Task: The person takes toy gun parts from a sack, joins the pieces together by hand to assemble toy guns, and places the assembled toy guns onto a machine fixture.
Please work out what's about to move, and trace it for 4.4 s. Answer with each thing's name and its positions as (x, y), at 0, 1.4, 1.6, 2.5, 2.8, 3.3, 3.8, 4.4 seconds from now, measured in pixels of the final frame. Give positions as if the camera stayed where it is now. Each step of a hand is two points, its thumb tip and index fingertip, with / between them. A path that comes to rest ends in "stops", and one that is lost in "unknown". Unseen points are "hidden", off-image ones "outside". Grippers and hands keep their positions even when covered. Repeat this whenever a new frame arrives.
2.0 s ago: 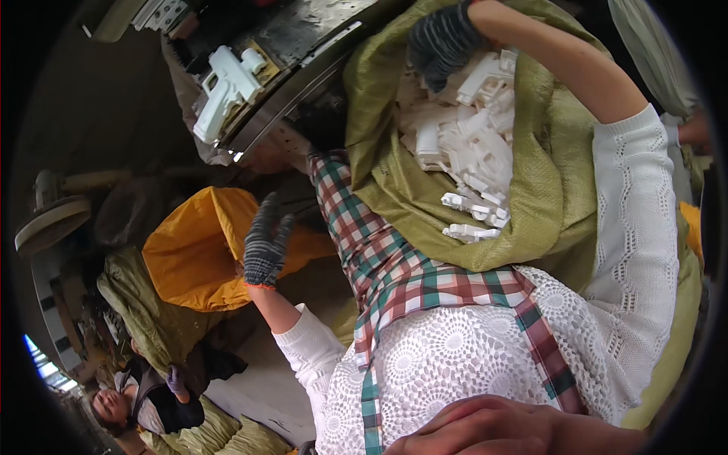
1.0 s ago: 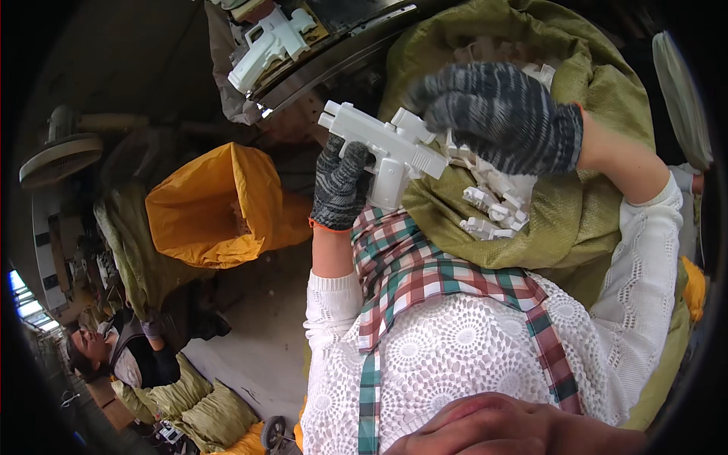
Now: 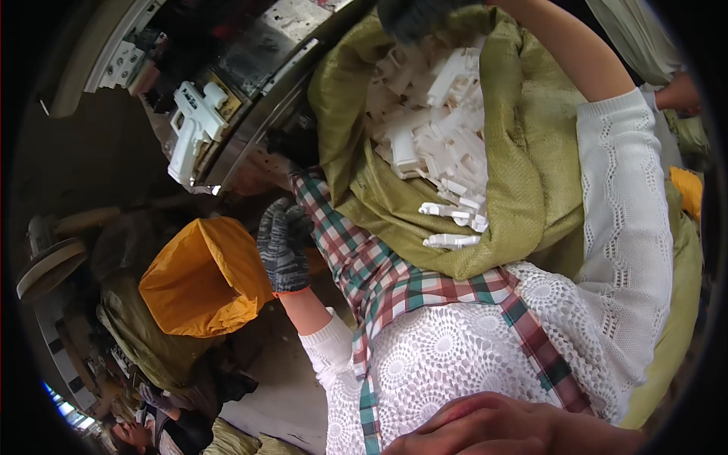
white toy gun shell: hidden (335, 168) (320, 135) (200, 122) stops
white toy gun shell: hidden hidden hidden hidden hidden hidden (368, 166) (334, 141)
left hand: (281, 216)/(282, 202) (312, 163)/(325, 148) (219, 177)/(205, 165) (237, 268)/(219, 261) (326, 223)/(315, 200) (363, 217)/(353, 189) (394, 195)/(373, 164) (338, 188)/(326, 162)
right hand: (405, 44)/(399, 45) (386, 153)/(357, 145) (376, 116)/(346, 102) (301, 94)/(279, 83) (438, 105)/(425, 99) (396, 140)/(396, 119) (382, 143)/(351, 133) (385, 118)/(351, 95)

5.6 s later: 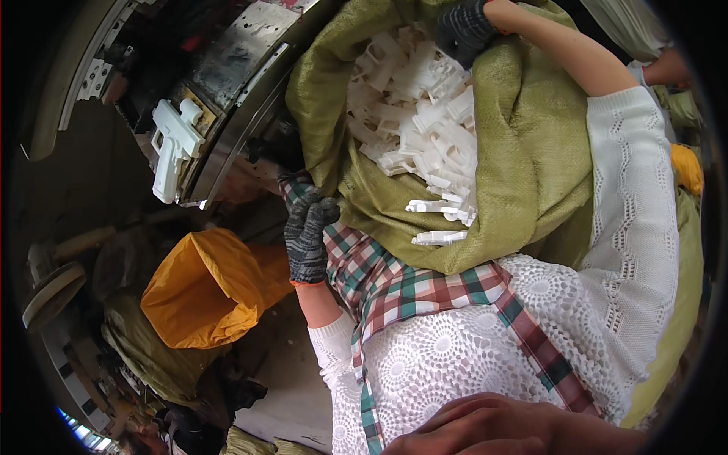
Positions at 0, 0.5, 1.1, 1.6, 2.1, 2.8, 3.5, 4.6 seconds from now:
white toy gun shell: hidden (300, 146) (316, 174) (335, 170) (363, 124) (381, 135) (381, 135) (392, 141)
white toy gun shell: hidden hidden (377, 57) (374, 104) (387, 106) (387, 106) (387, 106) (374, 108)
green woven sack: (438, 136) (438, 136) (438, 136) (438, 136) (438, 136) (438, 136) (446, 147) (447, 150)
left hand: (317, 209)/(318, 193) (299, 168)/(324, 143) (332, 191)/(321, 172) (355, 179)/(339, 155) (355, 139)/(344, 125) (371, 180)/(364, 157) (431, 221)/(432, 184) (349, 122)/(338, 102)
right hand: (455, 55)/(440, 46) (398, 203)/(361, 188) (398, 77)/(375, 63) (349, 52)/(338, 74) (447, 100)/(419, 61) outside (520, 118)/(493, 92) (544, 233)/(517, 214)

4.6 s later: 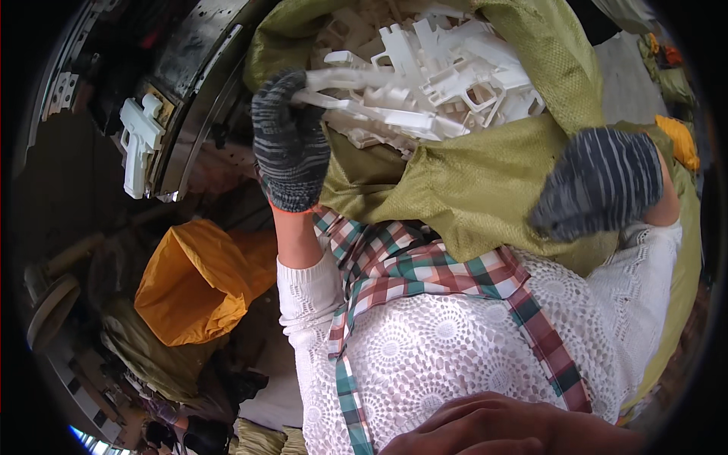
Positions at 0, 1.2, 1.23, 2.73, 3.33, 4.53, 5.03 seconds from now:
white toy gun shell: (370, 114) (342, 151) (343, 151) hidden hidden (319, 125) (322, 121)
green woven sack: (432, 119) (417, 113) stops
left hand: (320, 97)/(305, 76) (312, 152)/(295, 142) (312, 154)/(295, 144) (396, 180)/(378, 142) (354, 149)/(315, 99) (321, 129)/(283, 116) (329, 137)/(303, 117)
right hand: (543, 206)/(514, 186) (319, 92)/(318, 63) (319, 95)/(315, 67) unknown

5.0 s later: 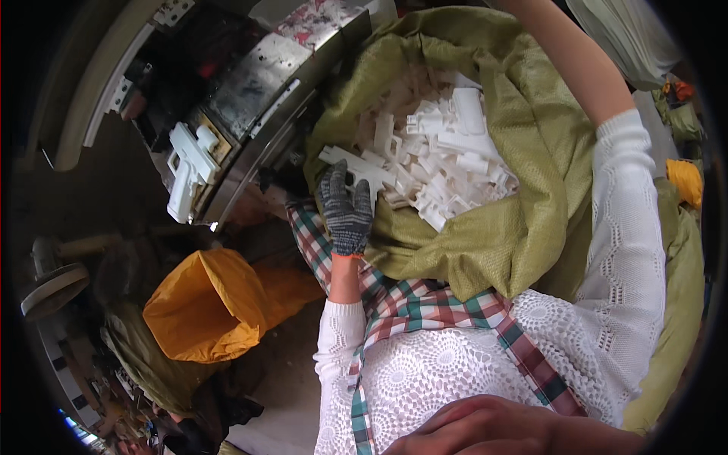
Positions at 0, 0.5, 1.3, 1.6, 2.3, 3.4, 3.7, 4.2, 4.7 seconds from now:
white toy gun shell: (362, 171) (366, 164) (356, 169) (354, 170) (342, 176) (342, 176) (342, 176) hidden hidden
white toy gun shell: hidden hidden (412, 107) (378, 102) stops
hollow white toy gun half: hidden hidden hidden hidden (390, 155) (376, 176) (373, 176) (359, 143) (359, 147)
left hand: (363, 185)/(343, 163) (365, 178)/(346, 158) (377, 180)/(358, 158) (370, 168)/(339, 148) (424, 228)/(431, 197) (359, 210)/(353, 203) (349, 207)/(346, 202) (340, 171)/(323, 158) (350, 180)/(307, 163)
right hand: outside (426, 124)/(402, 98) (389, 65)/(392, 66) (382, 52)/(381, 51) (473, 154)/(411, 133) (402, 96)/(380, 60) (491, 134)/(445, 103) (479, 132)/(441, 111) (478, 153)/(429, 118)

